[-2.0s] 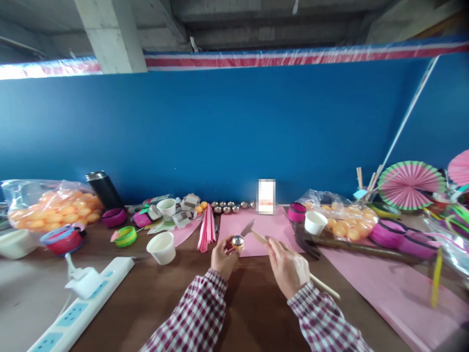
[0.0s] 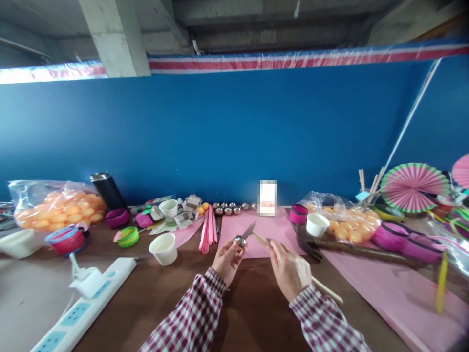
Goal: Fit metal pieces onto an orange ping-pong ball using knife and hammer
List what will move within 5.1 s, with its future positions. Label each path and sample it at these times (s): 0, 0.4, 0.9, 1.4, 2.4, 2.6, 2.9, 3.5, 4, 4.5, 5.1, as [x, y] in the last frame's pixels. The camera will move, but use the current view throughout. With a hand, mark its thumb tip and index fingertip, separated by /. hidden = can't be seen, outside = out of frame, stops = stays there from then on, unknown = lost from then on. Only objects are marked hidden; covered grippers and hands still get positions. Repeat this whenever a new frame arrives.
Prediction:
orange ping-pong ball with metal cladding: [240, 242] [242, 244] [241, 245] [242, 243] [229, 238] [233, 240] [236, 241] [241, 244] [252, 251] stops
small hammer with light wooden handle: [267, 244] [269, 243] [266, 247] [270, 243] [266, 272] [273, 279] stops
small silver metal piece: hidden hidden hidden hidden hidden hidden hidden hidden [277, 243] [265, 245] [256, 246]
left hand: [238, 242]/[240, 237] [237, 240]/[239, 239] [237, 241]/[237, 240] [241, 245]/[240, 235] [223, 237]/[229, 238] [227, 238]/[232, 239] [231, 239]/[234, 240] [236, 241]/[238, 243] [246, 249]/[250, 243] [250, 252]/[249, 239] [248, 248]/[249, 238]
right hand: [272, 248]/[270, 241] [272, 248]/[271, 240] [271, 249]/[268, 241] [271, 248]/[269, 240] [267, 273]/[266, 267] [272, 254]/[270, 254] [280, 243]/[278, 245] [278, 246]/[275, 248] [280, 242]/[276, 242] [267, 244]/[263, 243] [259, 249]/[259, 250]

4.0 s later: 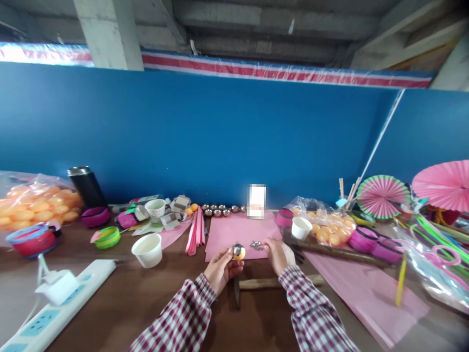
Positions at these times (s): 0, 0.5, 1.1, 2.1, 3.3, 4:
small silver metal piece: [263, 245] [252, 247] [243, 248] stops
right hand: [267, 244]/[262, 245] [254, 245]/[250, 245] [246, 250]/[247, 252] [243, 254]/[242, 258] stops

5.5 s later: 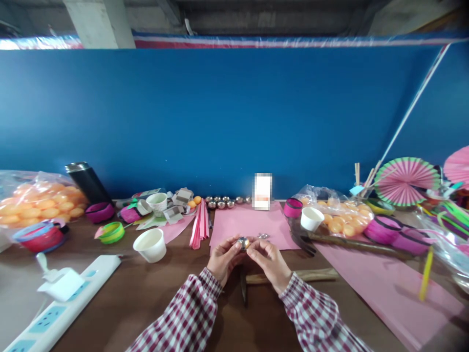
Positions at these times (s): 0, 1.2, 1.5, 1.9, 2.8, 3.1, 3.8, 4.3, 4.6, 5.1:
right hand: [249, 250]/[250, 254] [249, 250]/[247, 240] [248, 250]/[247, 241] [248, 250]/[246, 242] [248, 249]/[247, 241] [249, 247]/[248, 240] [247, 254]/[245, 240] [277, 233]/[274, 230] [272, 241]/[268, 240] [273, 244]/[269, 246]

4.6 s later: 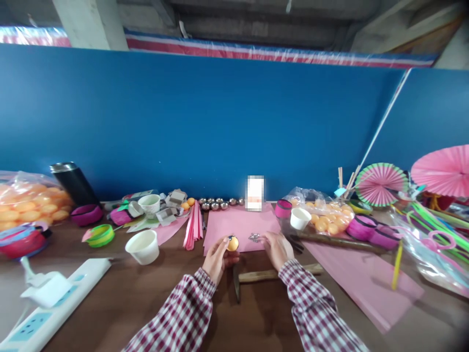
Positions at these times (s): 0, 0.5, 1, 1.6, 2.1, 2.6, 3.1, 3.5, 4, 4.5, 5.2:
small silver metal piece: hidden hidden hidden hidden hidden hidden hidden hidden [260, 240] [258, 238] [242, 244]
right hand: [263, 240]/[260, 239] [264, 242]/[261, 245] [267, 241]/[263, 244] [263, 242]/[259, 243] [264, 242]/[262, 243] [266, 240]/[265, 243] [265, 241]/[265, 243] [265, 241]/[264, 242] [262, 239]/[263, 244] [260, 237]/[257, 238] [244, 246]/[244, 248]

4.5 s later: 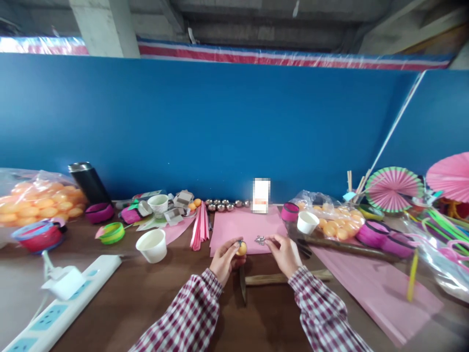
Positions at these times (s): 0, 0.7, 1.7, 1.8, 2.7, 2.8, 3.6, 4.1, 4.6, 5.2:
orange ping-pong ball with metal cladding: [241, 248] [243, 246] [243, 246] [243, 246] [244, 248] [245, 248] [244, 248] [244, 247] [237, 243] [224, 237]
small hammer with light wooden handle: [270, 279] [270, 279] [270, 279] [270, 279] [270, 279] [270, 279] [270, 279] [270, 279] [270, 279] [265, 264]
small silver metal piece: [265, 241] [249, 246] [247, 245] [247, 245] [247, 247] [247, 247] [247, 247] [247, 246] hidden hidden
left hand: [240, 243]/[242, 239] [242, 246]/[243, 237] [243, 247]/[244, 236] [243, 247]/[244, 237] [244, 250]/[245, 238] [244, 249]/[245, 238] [244, 250]/[245, 239] [245, 248]/[245, 238] [235, 240]/[236, 234] [231, 239]/[225, 229]
right hand: [267, 240]/[264, 240] [252, 248]/[251, 251] [251, 249]/[250, 254] [251, 249]/[251, 253] [251, 251]/[251, 252] [251, 251]/[252, 250] [250, 252]/[248, 244] [250, 250]/[249, 243] [260, 254]/[256, 244] [269, 263]/[267, 263]

